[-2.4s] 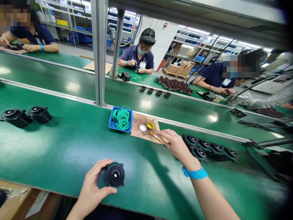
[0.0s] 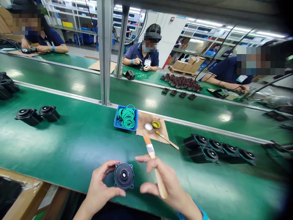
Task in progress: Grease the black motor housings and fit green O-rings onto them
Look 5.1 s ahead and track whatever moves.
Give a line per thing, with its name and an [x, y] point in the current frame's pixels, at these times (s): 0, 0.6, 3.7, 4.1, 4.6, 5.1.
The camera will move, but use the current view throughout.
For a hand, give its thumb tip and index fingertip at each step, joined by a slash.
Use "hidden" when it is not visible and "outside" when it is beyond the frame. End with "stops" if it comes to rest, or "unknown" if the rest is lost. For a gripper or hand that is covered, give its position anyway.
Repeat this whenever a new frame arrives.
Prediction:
wide wooden-handled brush: [155, 166] [151, 176] [154, 144] [135, 116] [146, 114] [145, 148]
black motor housing: [124, 175] [127, 182] hidden [217, 148] stops
black motor housing: [49, 113] [49, 113] [79, 130] [114, 156] [128, 168] [128, 167]
black motor housing: [29, 117] [29, 117] [64, 128] [97, 149] stops
left hand: [128, 195]/[119, 163] [133, 207]/[123, 170] [88, 131]/[81, 124] [118, 165]/[112, 140] [134, 184]/[120, 156] [132, 184]/[122, 160]
right hand: [143, 190]/[149, 174] [133, 212]/[145, 184] [142, 145]/[143, 142] [135, 118]/[132, 121] [137, 119]/[141, 122] [133, 156]/[139, 157]

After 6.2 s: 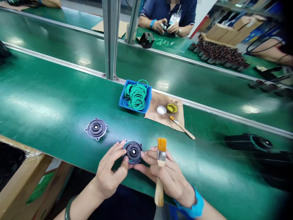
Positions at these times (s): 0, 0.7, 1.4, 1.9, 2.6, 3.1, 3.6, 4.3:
wide wooden-handled brush: [161, 171] [201, 158] [170, 156] [178, 154] [188, 157] [178, 157] [191, 161] [176, 191]
black motor housing: [133, 152] [131, 152] [130, 152] [133, 160] [138, 165] [141, 166] [142, 165] [144, 164]
green O-ring: [133, 153] [132, 154] [131, 152] [135, 162] [141, 168] [146, 171] [148, 170] [150, 168]
left hand: [125, 158]/[130, 156] [135, 160]/[126, 137] [136, 163]/[126, 141] [137, 168]/[131, 146] [136, 165]/[136, 152] [137, 164]/[139, 154] [138, 164]/[140, 154] [137, 162]/[141, 152]
right hand: [141, 166]/[145, 172] [201, 155]/[171, 142] [163, 148]/[154, 161] [165, 147]/[156, 160] [171, 152]/[162, 174] [161, 154]/[156, 176] [171, 155]/[165, 180] [161, 184]/[153, 192]

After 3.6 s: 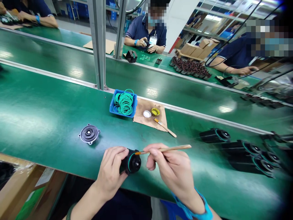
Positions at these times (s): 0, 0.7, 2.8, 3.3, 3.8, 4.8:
wide wooden-handled brush: [163, 150] [154, 174] [208, 136] [227, 125] [136, 101] [129, 132]
black motor housing: [131, 161] [132, 160] [186, 133] [202, 132] [204, 134] [204, 134]
black motor housing: [89, 134] [89, 134] [89, 134] [95, 137] [108, 145] [109, 146]
green O-ring: [134, 162] [136, 160] [192, 132] [202, 132] [211, 133] [211, 133]
right hand: [150, 146]/[147, 168] [142, 169]/[138, 179] [177, 134]/[193, 135] [201, 120]/[206, 125] [133, 106]/[132, 108] [115, 140]/[119, 139]

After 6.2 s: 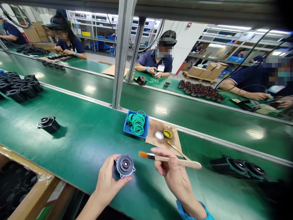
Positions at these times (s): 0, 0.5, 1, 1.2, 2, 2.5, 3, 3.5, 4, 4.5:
wide wooden-handled brush: [169, 160] [150, 165] [153, 159] [152, 159] [154, 160] [150, 163] [148, 189] [148, 207] [156, 165] [155, 182]
black motor housing: [124, 166] [124, 166] [126, 170] [127, 171] [130, 176] [132, 177] [134, 173] [133, 172] [134, 177] [130, 171]
green O-ring: [125, 165] [125, 165] [126, 169] [127, 171] [132, 177] [134, 177] [136, 173] [136, 172] [137, 178] [133, 170]
left hand: [130, 174]/[122, 156] [132, 176]/[121, 158] [133, 181]/[122, 160] [133, 184]/[124, 161] [136, 187]/[127, 166] [138, 185]/[129, 167] [137, 179]/[132, 166] [134, 178]/[131, 165] [139, 185]/[132, 168] [136, 180]/[128, 162]
right hand: [170, 156]/[151, 153] [145, 158]/[142, 170] [144, 157]/[145, 174] [145, 157]/[146, 173] [146, 156]/[148, 177] [140, 160]/[142, 178] [139, 187]/[136, 191] [145, 206]/[144, 213] [149, 161]/[147, 178] [148, 183]/[140, 189]

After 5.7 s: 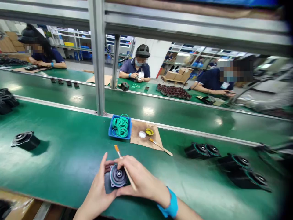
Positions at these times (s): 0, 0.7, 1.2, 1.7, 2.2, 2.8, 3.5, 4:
wide wooden-handled brush: [125, 167] [203, 140] [146, 137] [124, 124] [133, 119] [120, 160] [126, 185] [141, 156]
black motor housing: [117, 176] [185, 147] stops
black motor housing: [26, 141] [26, 141] [41, 143] [104, 170] [105, 171] [102, 170] [105, 169] [107, 170]
green O-ring: [119, 175] [163, 156] [187, 146] stops
green O-ring: hidden hidden hidden hidden [121, 121] [106, 171] [110, 170] [111, 170]
left hand: [116, 186]/[106, 154] [82, 165]/[76, 149] [51, 143]/[42, 137] [114, 180]/[102, 156] [110, 180]/[103, 159] [111, 182]/[106, 163] [104, 178]/[109, 183] [114, 181]/[104, 158]
right hand: [113, 200]/[116, 173] [180, 140]/[187, 143] [141, 136]/[137, 136] [123, 124]/[122, 128] [128, 120]/[128, 123] [108, 171]/[115, 165] [119, 182]/[111, 185] [139, 154]/[130, 159]

